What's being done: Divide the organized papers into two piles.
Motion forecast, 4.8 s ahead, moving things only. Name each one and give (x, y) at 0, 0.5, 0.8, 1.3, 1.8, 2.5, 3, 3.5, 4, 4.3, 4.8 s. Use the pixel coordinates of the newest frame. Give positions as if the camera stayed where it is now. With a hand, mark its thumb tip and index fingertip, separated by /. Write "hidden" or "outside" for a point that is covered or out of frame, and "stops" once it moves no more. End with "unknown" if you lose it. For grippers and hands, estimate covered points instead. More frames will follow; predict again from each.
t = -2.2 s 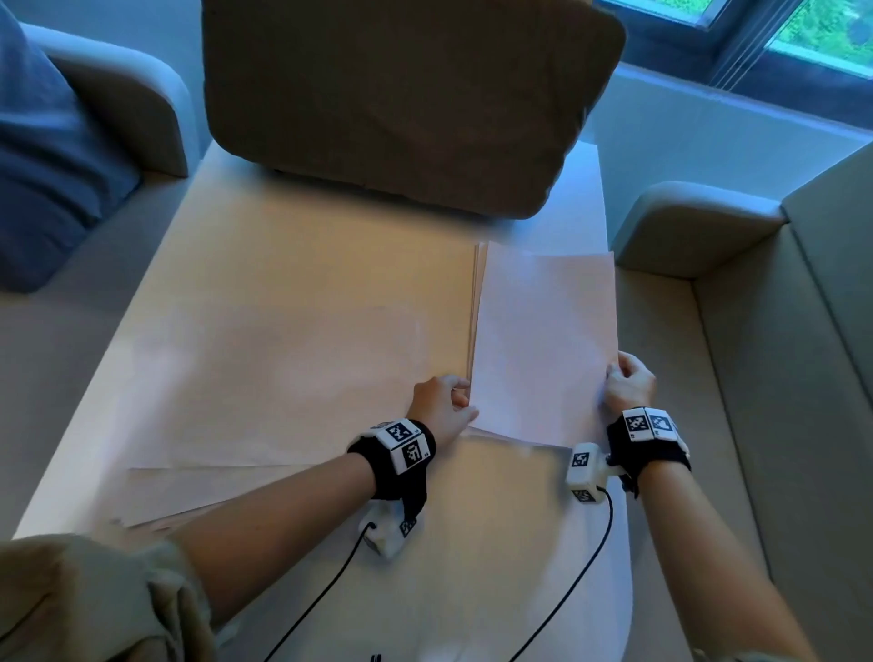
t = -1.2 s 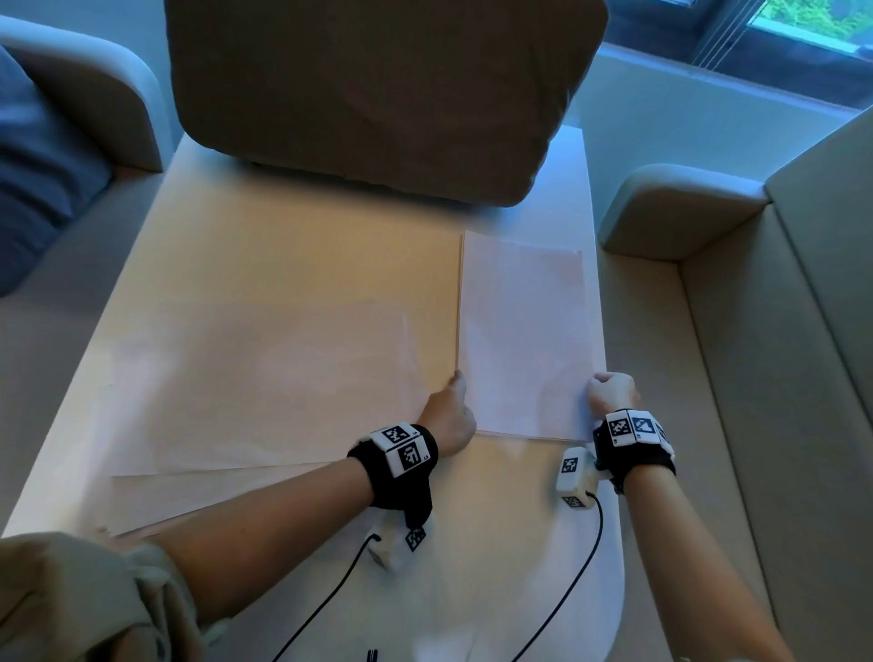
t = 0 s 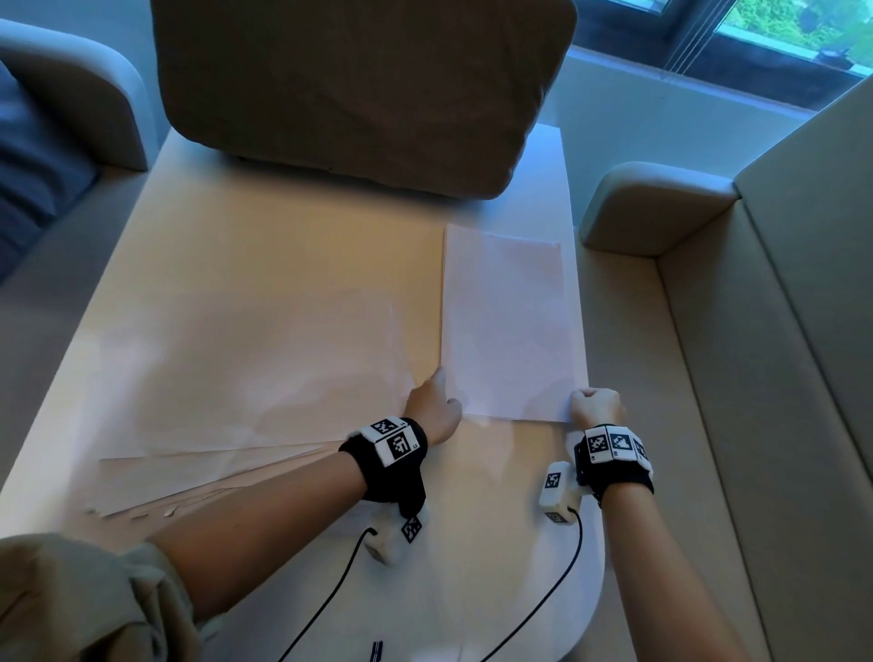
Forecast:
stack of white paper sheets: (252, 371) (252, 371) (252, 371) (252, 371) (252, 371) (258, 376) (238, 371) (232, 366) (224, 368) (223, 367) (264, 343)
left hand: (448, 402)/(448, 386) (448, 385)/(443, 366) (450, 379)/(446, 358) (430, 376)/(433, 348) (329, 455)/(329, 385) (323, 448)/(323, 403) (294, 406)/(290, 407) (296, 407)/(296, 411) (327, 425)/(328, 392) (281, 383)/(272, 393) (185, 362)/(170, 349)
right hand: (582, 402)/(572, 403) (576, 379)/(570, 386) (574, 374)/(571, 380) (570, 371)/(575, 362) (422, 426)/(422, 413) (381, 422)/(388, 438) (349, 397)/(343, 391) (372, 404)/(387, 384) (340, 355)/(324, 368) (343, 362)/(383, 278) (350, 322)/(357, 325)

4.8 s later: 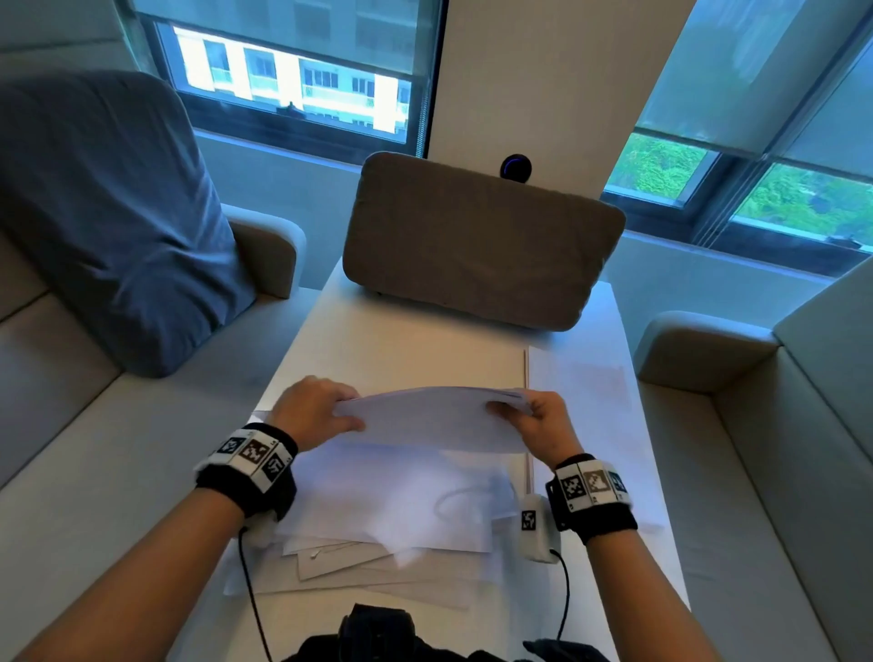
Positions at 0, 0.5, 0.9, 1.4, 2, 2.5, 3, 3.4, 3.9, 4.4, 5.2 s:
stack of white paper sheets: (416, 416) (422, 393) (408, 426) (430, 418) (431, 385) (433, 392) (433, 391) (426, 359) (447, 349) (558, 393) (599, 427)
left hand: (364, 423)/(354, 414) (346, 392)/(329, 376) (350, 406)/(332, 386) (414, 389)/(418, 377) (392, 354)/(366, 326) (416, 330)/(396, 306) (410, 365)/(384, 340) (386, 337)/(376, 338) (398, 381)/(384, 369) (511, 434)/(495, 429) (551, 480)/(545, 475)
right hand: (487, 402)/(489, 406) (524, 400)/(526, 401) (493, 411)/(510, 397) (438, 397)/(438, 379) (477, 368)/(487, 359) (481, 358)/(495, 347) (463, 383)/(484, 365) (464, 431)/(466, 429) (497, 415)/(488, 431) (628, 443)/(621, 457) (661, 471)/(656, 486)

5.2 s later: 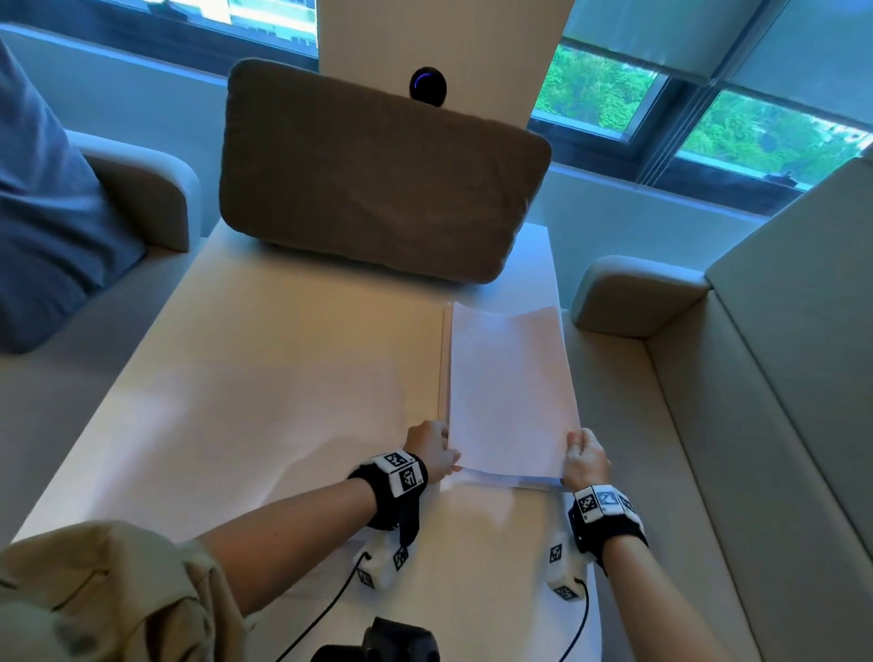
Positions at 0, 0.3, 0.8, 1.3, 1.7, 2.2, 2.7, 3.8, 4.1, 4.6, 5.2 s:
left hand: (457, 452)/(452, 446) (455, 461)/(447, 453) (439, 398)/(434, 400) (450, 383)/(434, 361) (443, 372)/(430, 361) (449, 391)/(443, 391) (446, 372)/(445, 383) (448, 389)/(447, 407) (446, 406)/(444, 434) (428, 437)/(428, 445) (436, 431)/(431, 433)
right hand: (574, 433)/(568, 449) (561, 437)/(565, 448) (572, 420)/(569, 425) (572, 402)/(566, 403) (573, 402)/(564, 402) (572, 417)/(564, 415) (564, 415)/(569, 419) (569, 433)/(565, 430) (565, 458)/(572, 464) (562, 474)/(567, 472) (568, 464)/(581, 454)

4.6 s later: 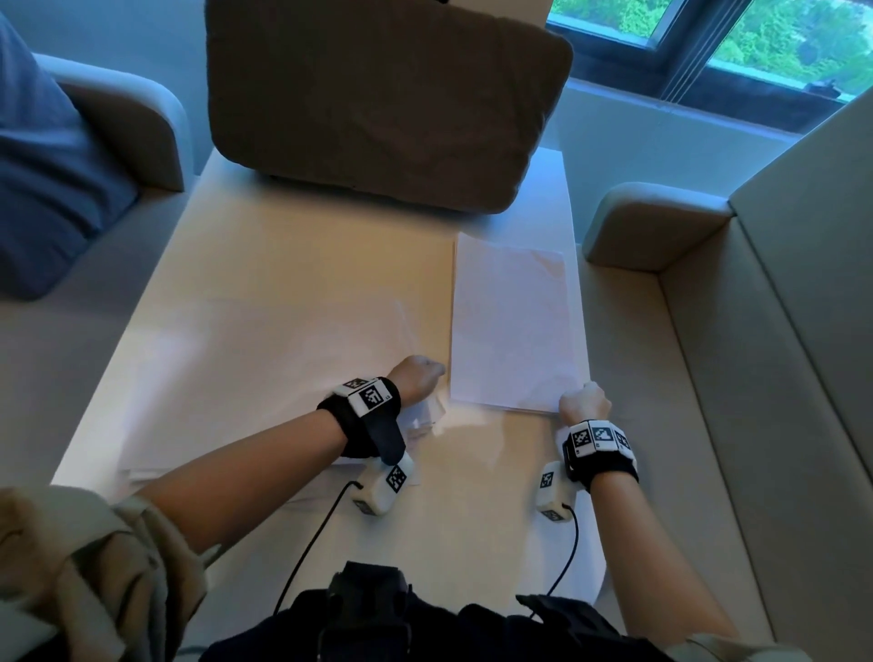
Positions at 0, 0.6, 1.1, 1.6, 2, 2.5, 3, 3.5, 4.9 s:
paper stack with handwritten heading: (266, 375) (266, 375) (266, 375) (268, 375) (268, 376) (264, 377) (252, 379) (257, 379) (335, 289)
left hand: (443, 367)/(443, 376) (451, 362)/(446, 365) (371, 475)/(373, 398) (320, 411)/(355, 352) (325, 413)/(372, 389) (310, 408)/(333, 375) (285, 383)/(305, 322) (313, 422)/(324, 381) (270, 324)/(240, 243)
right hand: (575, 401)/(579, 399) (581, 391)/(594, 382) (436, 413)/(433, 407) (403, 417)/(409, 409) (402, 405)/(431, 389) (379, 371)/(383, 352) (349, 432)/(407, 387) (337, 368)/(335, 354) (395, 336)/(430, 313)

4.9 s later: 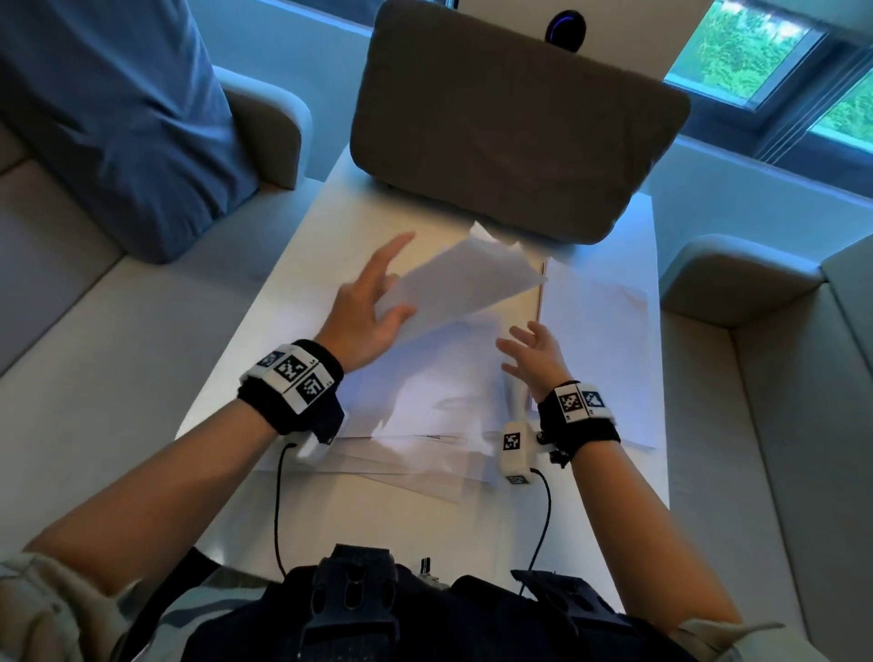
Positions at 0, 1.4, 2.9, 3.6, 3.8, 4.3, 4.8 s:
paper stack with handwritten heading: (443, 289) (428, 280) (436, 269) (429, 285) (420, 267) (417, 301) (413, 337)
left hand: (410, 307)/(408, 234) (392, 221)/(368, 209) (402, 272)/(381, 255) (396, 297)/(379, 284) (380, 278)/(366, 278) (329, 240)/(317, 226) (421, 279)/(432, 249)
right hand: (496, 339)/(525, 325) (478, 241)/(521, 213) (452, 315)/(469, 305) (451, 321)/(465, 309) (458, 336)/(462, 334) (517, 342)/(513, 359) (514, 301)/(495, 303)

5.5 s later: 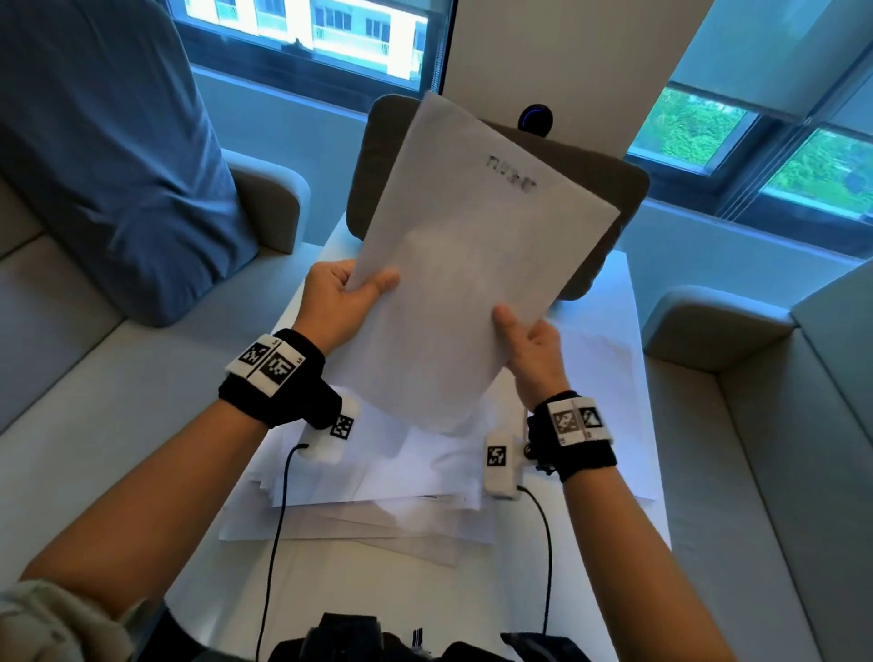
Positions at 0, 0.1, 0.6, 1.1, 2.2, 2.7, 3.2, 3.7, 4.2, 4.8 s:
paper stack with handwritten heading: (457, 266) (445, 248) (391, 248) (485, 340) (590, 400) stops
loose white paper sheets: (382, 457) (382, 457) (382, 457) (382, 457) (382, 457) (382, 457) (382, 457) (382, 457) (382, 457) (467, 408)
left hand: (393, 272)/(384, 287) (382, 259)/(377, 271) (346, 256)/(339, 257) (443, 411)/(442, 396) (547, 452)/(539, 450) (545, 454)/(522, 435) (529, 434)/(518, 425) (540, 437)/(535, 418) (449, 499)/(455, 444) (461, 479)/(453, 454)
right hand: (495, 305)/(493, 301) (478, 321)/(471, 322) (480, 360)/(473, 375) (561, 405)/(560, 421) (652, 472)/(648, 482) (649, 476)/(661, 491) (657, 477)/(644, 486) (658, 468)/(671, 456) (535, 484)/(524, 478) (498, 430)/(492, 433)

